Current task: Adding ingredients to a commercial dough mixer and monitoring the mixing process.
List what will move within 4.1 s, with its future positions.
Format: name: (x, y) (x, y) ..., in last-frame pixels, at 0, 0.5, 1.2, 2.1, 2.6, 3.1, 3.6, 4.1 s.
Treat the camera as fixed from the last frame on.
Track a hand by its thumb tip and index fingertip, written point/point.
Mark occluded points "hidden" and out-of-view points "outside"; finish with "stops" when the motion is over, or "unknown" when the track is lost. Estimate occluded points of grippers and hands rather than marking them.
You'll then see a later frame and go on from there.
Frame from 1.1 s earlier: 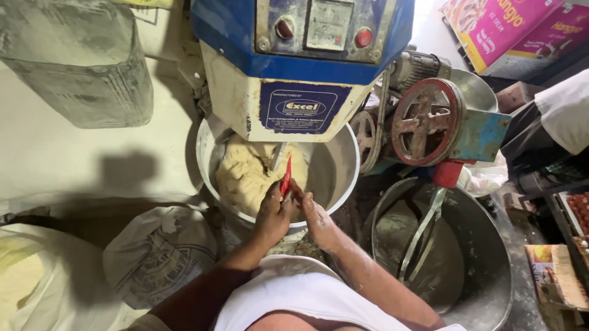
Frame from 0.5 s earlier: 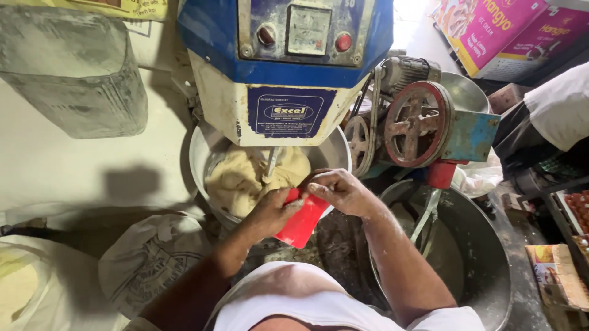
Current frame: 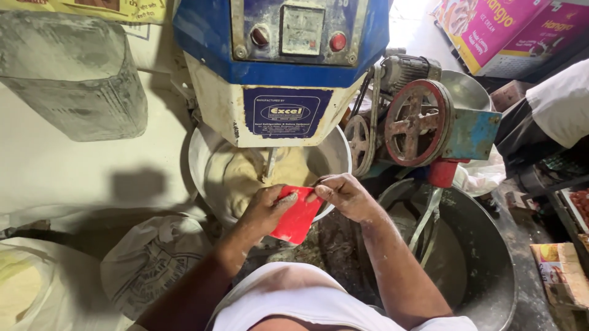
red plastic dough scraper: (296, 214) (295, 210) (238, 153) (318, 193) (355, 206) (336, 177) (338, 193) (349, 206)
left hand: (295, 198)/(295, 196) (290, 191)/(291, 190) (215, 144)/(218, 142) (316, 197)/(309, 194) (351, 213)/(352, 207) (333, 178)/(327, 175) (334, 198)/(330, 193) (347, 211)/(343, 208)
right hand: (315, 190)/(310, 201) (314, 180)/(302, 190) (291, 208)/(282, 215) (387, 200)/(343, 174) (333, 236)/(338, 208) (338, 235)/(338, 224) (326, 239)/(327, 227) (320, 246)/(327, 233)

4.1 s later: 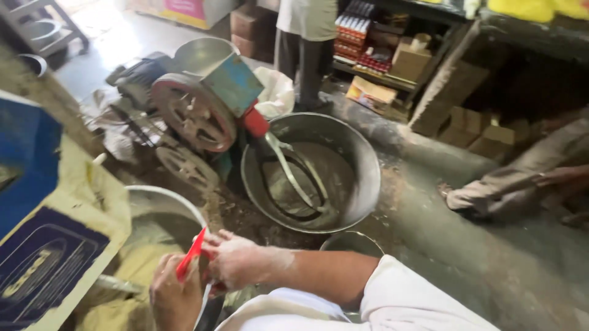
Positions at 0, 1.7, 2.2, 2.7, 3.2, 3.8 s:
red plastic dough scraper: (191, 254) outside outside (174, 290) (162, 284) (185, 262)
left hand: (194, 259)/(190, 260) outside outside (175, 296)/(159, 295) (159, 286)/(155, 290) (195, 294)/(193, 290)
right hand: (216, 300)/(213, 281) (193, 275)/(196, 290) (193, 288)/(195, 290) (175, 264)/(154, 275) (209, 258)/(183, 268) (190, 244)/(184, 254)

